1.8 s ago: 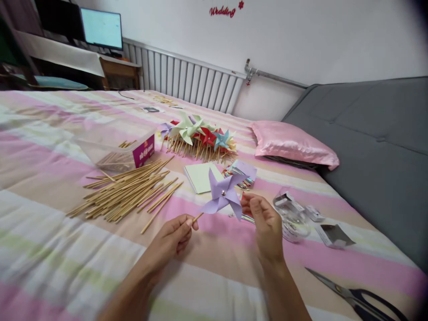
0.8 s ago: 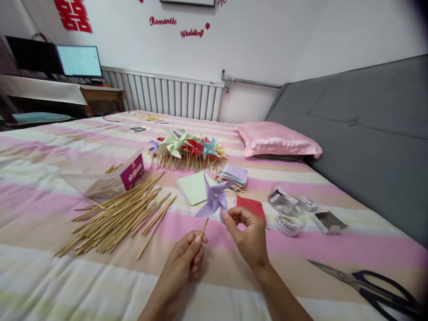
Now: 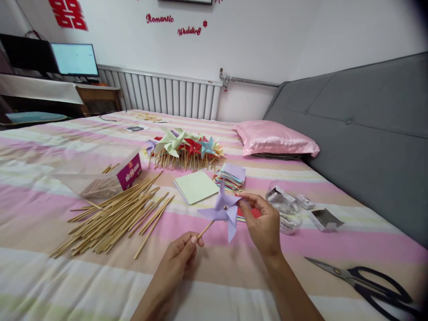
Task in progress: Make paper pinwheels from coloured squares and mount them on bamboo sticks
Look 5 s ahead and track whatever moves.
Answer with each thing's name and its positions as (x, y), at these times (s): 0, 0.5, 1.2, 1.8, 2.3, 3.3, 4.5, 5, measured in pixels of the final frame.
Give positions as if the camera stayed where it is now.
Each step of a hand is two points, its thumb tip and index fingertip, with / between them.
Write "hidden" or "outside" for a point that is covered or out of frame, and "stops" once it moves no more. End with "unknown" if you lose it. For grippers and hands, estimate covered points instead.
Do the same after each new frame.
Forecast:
purple paper pinwheel on a bamboo stick: (224, 209) (227, 216) (216, 203) (224, 210) (225, 212) (226, 207) (217, 199) (218, 197)
left hand: (199, 234)/(202, 248) (201, 236)/(201, 250) (192, 232)/(196, 244) (197, 235)/(202, 248) (201, 235)/(203, 249) (208, 241)/(209, 255) (202, 233)/(204, 242) (204, 234)/(206, 243)
right hand: (242, 201)/(239, 196) (242, 201)/(239, 197) (239, 202)/(239, 196) (231, 206)/(229, 205) (226, 210)/(225, 208) (240, 206)/(236, 202) (218, 213)/(224, 217) (224, 211)/(228, 221)

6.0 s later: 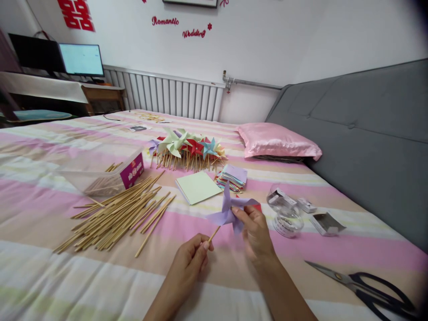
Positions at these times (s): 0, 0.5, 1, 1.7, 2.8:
purple paper pinwheel on a bamboo stick: (229, 209) (214, 196) (207, 195) (219, 157) (196, 150)
left hand: (212, 240)/(212, 253) (203, 233)/(205, 243) (199, 232)/(206, 237) (198, 255)/(206, 242) (201, 266)/(210, 248)
right hand: (233, 206)/(232, 203) (226, 212)/(223, 202) (196, 228)/(196, 231) (209, 179)/(213, 179) (189, 160)/(192, 158)

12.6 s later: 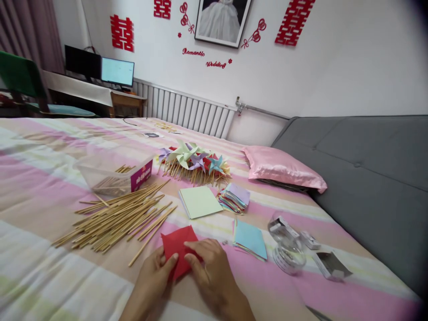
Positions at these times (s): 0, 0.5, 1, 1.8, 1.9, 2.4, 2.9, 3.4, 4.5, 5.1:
red paper square with diagonal slits: (181, 251) (190, 244) (190, 254) (200, 240) (207, 232) (184, 256) (185, 258) (191, 260) (191, 268) (191, 269)
left hand: (187, 252)/(187, 246) (187, 249)/(190, 237) (191, 251)/(194, 247) (169, 240)/(185, 246) (170, 240)/(185, 246) (156, 234)/(184, 232) (179, 248)/(189, 249) (188, 253)/(196, 255) (195, 266)/(198, 264) (197, 266)/(196, 266)
right hand: (188, 255)/(183, 245) (210, 233)/(206, 228) (204, 244)/(200, 241) (215, 235)/(215, 233) (221, 232)/(222, 229) (206, 253)/(201, 260) (202, 262)/(198, 262) (203, 258)/(204, 267) (200, 265)/(207, 273) (199, 264)/(206, 274)

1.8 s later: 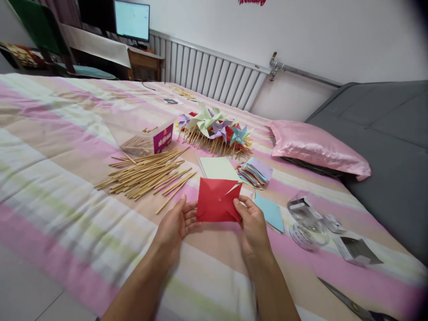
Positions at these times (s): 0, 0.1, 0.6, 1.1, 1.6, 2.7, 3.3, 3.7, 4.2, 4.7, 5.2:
red paper square with diagonal slits: (219, 201) (225, 195) (203, 211) (204, 213) (210, 216) (210, 222) stops
left hand: (188, 196)/(203, 203) (189, 197)/(203, 204) (177, 188)/(203, 191) (199, 204)/(207, 206) (208, 209)/(215, 213) (215, 220)/(216, 220) (216, 221)/(214, 221) (216, 218)/(214, 217) (216, 213)/(214, 213) (217, 217)/(214, 219) (215, 216)/(213, 217)
right hand: (234, 198)/(233, 197) (241, 196)/(241, 195) (225, 212)/(219, 217) (221, 219)/(216, 218) (221, 215)/(222, 224) (217, 221)/(224, 229) (217, 220)/(223, 229) (216, 219)/(222, 222) (216, 215)/(229, 189) (221, 211)/(230, 189) (231, 204)/(238, 190)

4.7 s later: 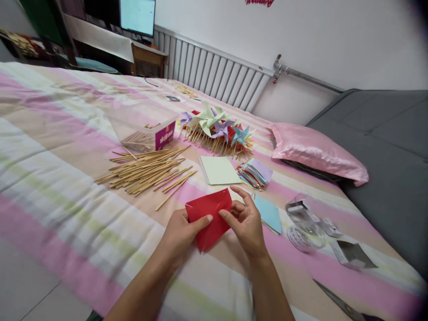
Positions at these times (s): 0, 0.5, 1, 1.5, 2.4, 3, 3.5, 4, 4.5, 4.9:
red paper square with diagonal slits: (211, 217) (210, 218) (198, 206) (200, 207) (204, 207) (206, 208) (204, 208) (207, 209) (212, 222) (212, 224)
left hand: (218, 216)/(214, 218) (216, 215)/(213, 215) (200, 201)/(197, 200) (200, 202)/(200, 200) (207, 205)/(207, 207) (211, 207)/(211, 208) (206, 205)/(205, 210) (211, 209)/(213, 206) (213, 211)/(214, 221) (215, 216)/(217, 221)
right hand: (222, 210)/(231, 188) (231, 203)/(238, 189) (232, 219)/(228, 215) (209, 228)/(205, 222) (210, 212)/(211, 218) (212, 210)/(214, 218) (211, 211)/(219, 214) (215, 209)/(227, 192) (221, 218)/(225, 194) (218, 222)/(223, 195)

